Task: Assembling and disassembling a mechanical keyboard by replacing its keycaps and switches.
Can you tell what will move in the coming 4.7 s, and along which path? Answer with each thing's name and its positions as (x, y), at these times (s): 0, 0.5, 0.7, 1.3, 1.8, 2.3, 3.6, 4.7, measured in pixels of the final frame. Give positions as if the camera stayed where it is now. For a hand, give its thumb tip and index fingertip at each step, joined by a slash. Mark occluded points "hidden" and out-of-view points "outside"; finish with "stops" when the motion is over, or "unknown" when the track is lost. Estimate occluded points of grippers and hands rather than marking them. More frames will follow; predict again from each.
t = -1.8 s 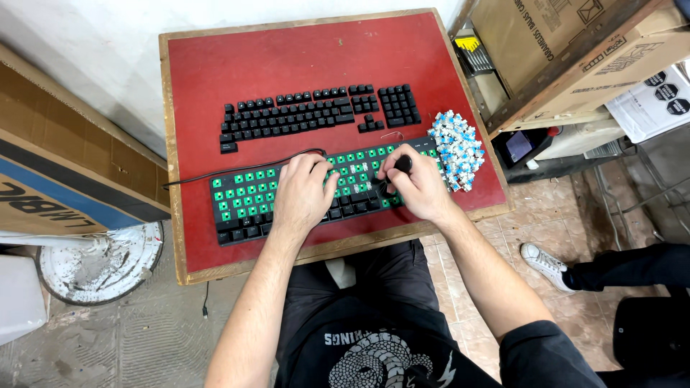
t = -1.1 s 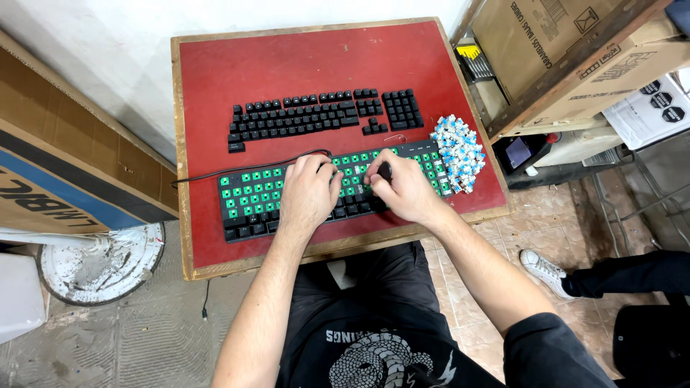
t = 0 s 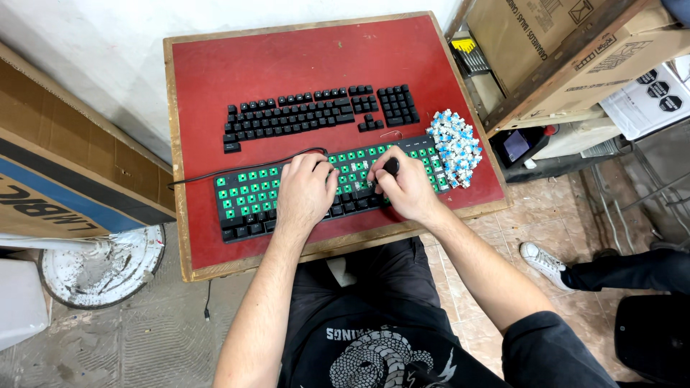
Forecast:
black-handled wire keycap puller: (390, 168) (378, 173) (374, 174) (378, 177) (377, 165) (385, 163) (379, 173) (373, 175)
right hand: (377, 171)/(374, 173) (366, 175)/(364, 175) (364, 179)/(364, 176) (367, 178)/(366, 175) (367, 169)/(367, 168) (375, 164)/(373, 165) (368, 175)/(364, 176) (363, 179)/(364, 176)

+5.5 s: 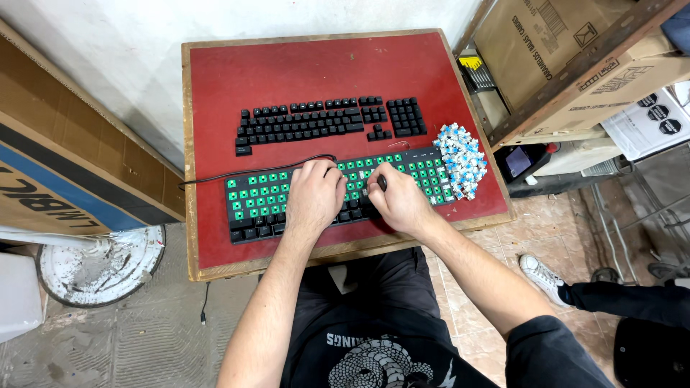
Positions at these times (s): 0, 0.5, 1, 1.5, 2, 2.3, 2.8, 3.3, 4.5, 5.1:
black-handled wire keycap puller: (382, 182) (379, 175) (390, 161) (411, 173) (399, 200) (395, 198) (413, 176) (418, 173) hidden (402, 160)
wide black keycap: (372, 201) (372, 201) (372, 201) (372, 201) (375, 202) (377, 203) (370, 165) (369, 139) (364, 164) (370, 171)
left hand: (342, 180)/(339, 178) (342, 181)/(338, 178) (342, 179)/(338, 175) (367, 202)/(364, 191) (369, 207)/(365, 198) (371, 209)/(367, 198) (362, 172)/(358, 163) (358, 142)/(357, 138) (357, 172)/(360, 162) (365, 179)/(369, 164)
right hand: (372, 183)/(372, 182) (371, 178)/(372, 178) (381, 164)/(379, 164) (397, 172)/(394, 170) (383, 207)/(379, 195) (383, 206)/(383, 196) (397, 176)/(390, 173) (397, 175)/(392, 177) (364, 175)/(366, 168) (370, 184)/(377, 185)

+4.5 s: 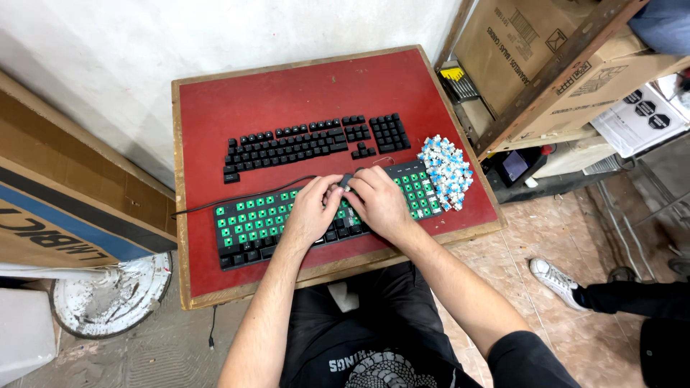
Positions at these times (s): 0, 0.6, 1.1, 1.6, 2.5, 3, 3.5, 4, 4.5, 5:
wide black keycap: (345, 181) (350, 188) (349, 185) (344, 182) (343, 161) (342, 151) (343, 151) (337, 153) stops
left hand: (340, 190)/(342, 179) (347, 196)/(352, 180) (347, 192)/(348, 178) (344, 188)/(342, 177) (339, 161)/(337, 159) (341, 156)/(338, 149) (339, 141)/(342, 136) (338, 134)/(336, 121) (299, 163)/(307, 151) (299, 177)/(305, 173)
right hand: (347, 192)/(349, 185) (354, 200)/(361, 201) (449, 148)/(448, 139) (451, 142)/(449, 138) (381, 179)/(382, 181) (382, 179)/(383, 181) (382, 179)/(383, 180) (401, 163)/(393, 157) (357, 190)/(362, 170) (367, 179)/(371, 162)

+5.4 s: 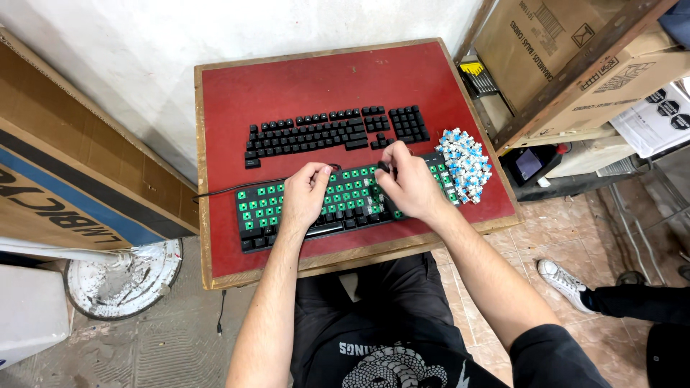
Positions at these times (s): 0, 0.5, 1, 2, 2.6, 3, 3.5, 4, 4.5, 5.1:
black-handled wire keycap puller: (385, 168) (376, 184) (368, 191) (393, 158) (381, 176) (385, 187) (391, 200) stops
small black keycap: (385, 217) hidden hidden (336, 177) (337, 178) (351, 178) (378, 160) (345, 156) (342, 157) (345, 151)
left hand: (327, 169)/(332, 170) (326, 170)/(331, 171) (326, 170)/(331, 171) (338, 185)/(334, 173) (341, 182)/(337, 171) (342, 187)/(341, 178) (339, 181)/(334, 174) stops
right hand: (380, 172)/(387, 164) (370, 180)/(366, 176) (359, 191)/(361, 190) (382, 158)/(376, 159) (369, 177)/(373, 164) (342, 186)/(343, 174) (373, 166)/(374, 155) (347, 160)/(345, 150) stops

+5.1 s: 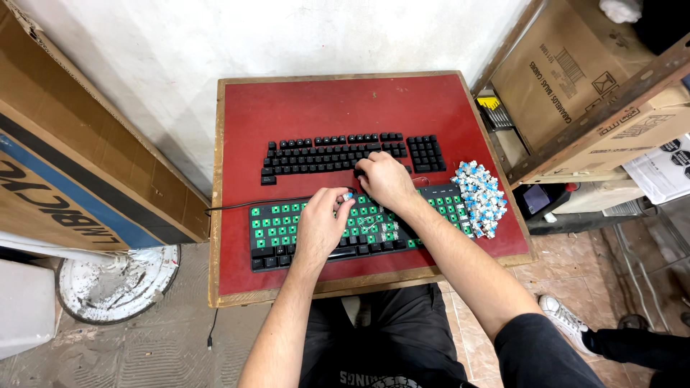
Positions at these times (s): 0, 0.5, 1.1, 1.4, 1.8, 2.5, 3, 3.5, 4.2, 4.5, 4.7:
black-handled wire keycap puller: (406, 228) (406, 228) (406, 228) (406, 228) (406, 228) (403, 210) (401, 214) (391, 217) (376, 222) (382, 211) (387, 191)
small black keycap: (388, 246) (388, 246) (388, 246) (388, 246) (388, 246) (388, 246) (388, 246) (380, 241) (367, 233) (361, 230) (346, 202)
blue and white key switch: (346, 197) (346, 197) (411, 200) (481, 187) (476, 180) hidden hidden hidden hidden hidden hidden
left hand: (353, 201)/(347, 192) (353, 201)/(347, 190) (366, 211)/(360, 199) (363, 210)/(360, 204) (364, 211)/(362, 208) (344, 197)/(348, 192) (335, 191)/(342, 188) (334, 191)/(341, 187) (337, 193)/(342, 189) (341, 194)/(344, 191) (342, 199)/(347, 189)
right hand: (363, 178)/(363, 172) (360, 175)/(359, 168) (412, 206)/(408, 195) (482, 191)/(478, 182) (485, 191)/(477, 190) (406, 212)/(397, 204) (403, 211)/(394, 206) (372, 233)/(374, 230) (368, 226)/(370, 222) (372, 214)/(375, 215) (380, 191)/(377, 188)

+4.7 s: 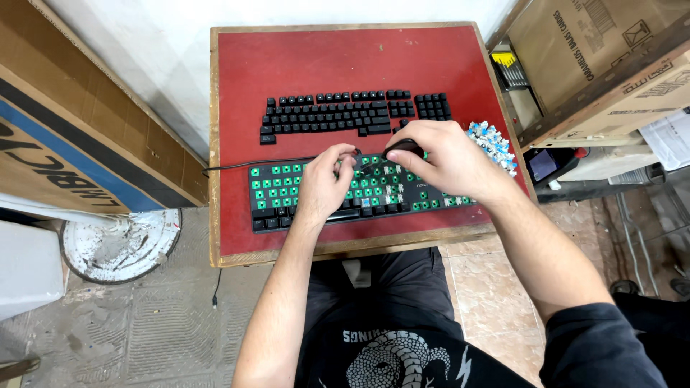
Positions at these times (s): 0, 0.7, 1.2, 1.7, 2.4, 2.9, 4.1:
black-handled wire keycap puller: (401, 149) (411, 150) (398, 170) (403, 170) (415, 165) (423, 162) (422, 157)
small black keycap: (351, 165) (352, 160) (339, 159) (343, 167) (339, 135) (348, 134) (358, 133)
left hand: (349, 161)/(354, 150) (359, 167)/(359, 152) (349, 162)/(349, 150) (354, 169)/(361, 159) (346, 142)/(347, 132) (353, 142)/(352, 133) (357, 137)/(362, 124)
right hand: (391, 151)/(388, 147) (403, 151)/(399, 145) (393, 169)/(391, 164) (397, 169)/(396, 169) (409, 163)/(406, 165) (416, 158)/(413, 160) (412, 155)/(412, 151)

